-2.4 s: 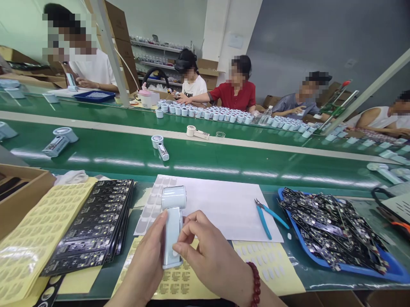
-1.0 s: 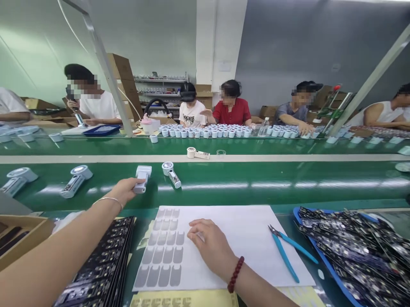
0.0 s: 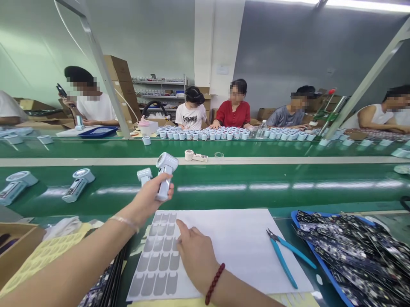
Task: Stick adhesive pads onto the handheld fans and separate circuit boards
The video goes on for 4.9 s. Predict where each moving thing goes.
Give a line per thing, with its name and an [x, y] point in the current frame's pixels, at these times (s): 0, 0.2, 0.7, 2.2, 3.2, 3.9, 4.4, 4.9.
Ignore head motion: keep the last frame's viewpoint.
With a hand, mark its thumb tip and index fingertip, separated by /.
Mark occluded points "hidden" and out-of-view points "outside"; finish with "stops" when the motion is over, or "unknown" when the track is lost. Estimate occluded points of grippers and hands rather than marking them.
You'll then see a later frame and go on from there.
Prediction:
light blue handheld fan: [155, 201] [149, 213] [150, 298] outside [160, 288] [158, 221] [153, 189] [153, 189]
light blue handheld fan: [78, 184] [78, 184] [78, 184] [78, 184] [78, 184] [78, 184] [78, 184] [98, 221]
right hand: [184, 247]/[175, 223] [183, 241]/[180, 218] outside/[174, 274] outside outside [184, 256]/[182, 242] [187, 266]/[172, 249] [188, 263]/[172, 242]

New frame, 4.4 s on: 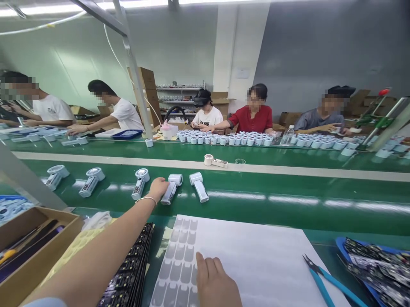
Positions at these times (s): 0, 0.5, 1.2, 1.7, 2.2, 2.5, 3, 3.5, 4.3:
light blue handheld fan: [140, 183] [151, 215] outside outside outside outside outside outside [194, 276]
right hand: [208, 279]/[192, 257] [209, 275]/[193, 250] outside/[206, 303] outside outside/[220, 288] outside outside outside [197, 287]/[202, 301]

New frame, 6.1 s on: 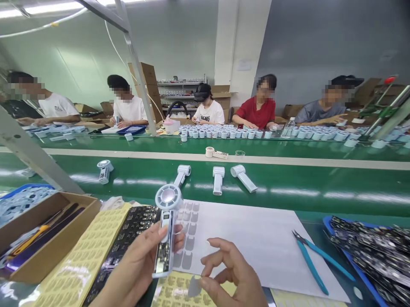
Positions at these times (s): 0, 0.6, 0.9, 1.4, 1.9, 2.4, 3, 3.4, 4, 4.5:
light blue handheld fan: [166, 229] [178, 281] [176, 285] [181, 290] outside outside [184, 289] [179, 290] outside outside
gray adhesive pad: [194, 287] outside outside outside hidden hidden hidden hidden hidden hidden
left hand: [171, 226]/[176, 222] [185, 249]/[184, 251] [185, 250]/[183, 252] [187, 257]/[187, 258] [195, 300]/[197, 282] [203, 286]/[201, 275] [179, 257]/[191, 250] [179, 261]/[185, 252] outside outside
right hand: [202, 277]/[204, 245] outside/[196, 262] outside/[194, 263] outside/[204, 248] outside outside outside outside outside outside

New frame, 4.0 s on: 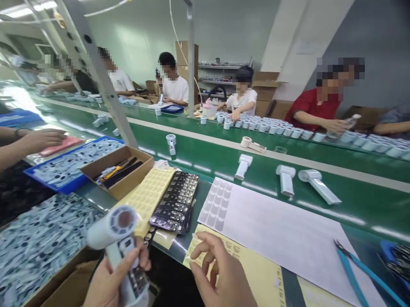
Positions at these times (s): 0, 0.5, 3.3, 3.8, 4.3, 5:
light blue handheld fan: [122, 252] [59, 271] hidden hidden [250, 218] [240, 153]
light blue oval cover piece: hidden hidden [217, 246] [225, 245] [217, 240] hidden
left hand: [142, 250]/[138, 244] [107, 257]/[102, 254] unknown
right hand: [196, 268]/[192, 241] [130, 262]/[118, 238] [218, 229]/[228, 203] [225, 232]/[235, 202] [240, 217]/[246, 197] [235, 194]/[232, 177]

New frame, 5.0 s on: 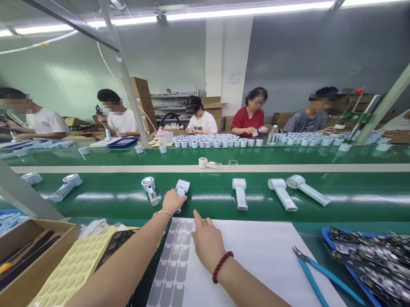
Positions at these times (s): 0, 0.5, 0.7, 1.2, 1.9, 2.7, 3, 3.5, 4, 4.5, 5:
light blue handheld fan: [151, 190] [154, 187] [152, 183] [145, 288] outside outside outside outside outside outside [161, 215]
gray adhesive pad: hidden hidden hidden [190, 282] outside outside hidden hidden hidden hidden hidden
left hand: [185, 192]/[180, 191] [158, 188]/[152, 188] [162, 184]/[160, 187] [162, 265]/[168, 257] [176, 291]/[172, 300] outside outside outside [174, 288]/[182, 274] [186, 295]/[188, 270] [171, 223]/[170, 214]
right hand: [198, 235]/[192, 213] [195, 229]/[190, 209] [194, 228]/[194, 207] [193, 269]/[204, 228] outside/[186, 288] outside/[217, 290] outside outside outside outside [199, 255]/[195, 231]

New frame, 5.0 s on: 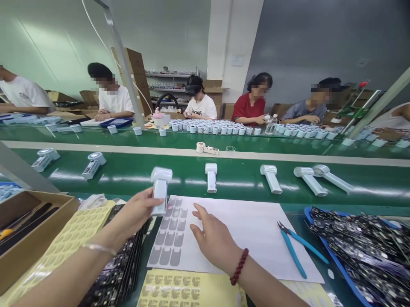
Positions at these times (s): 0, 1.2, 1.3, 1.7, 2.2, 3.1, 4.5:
light blue handheld fan: [160, 189] [172, 173] stops
light blue handheld fan: [94, 165] [108, 157] [110, 153] [154, 220] [170, 266] [167, 276] [170, 271]
gray adhesive pad: hidden hidden hidden [186, 250] outside outside hidden
left hand: [169, 198]/[168, 191] [118, 155]/[119, 158] [120, 157]/[121, 156] [152, 210]/[169, 215] [179, 249]/[177, 246] [178, 253]/[176, 257] [163, 252]/[175, 244]
right hand: [194, 226]/[191, 206] [194, 217]/[186, 196] [190, 215]/[185, 194] [192, 241]/[202, 210] outside/[189, 249] outside/[183, 250] outside

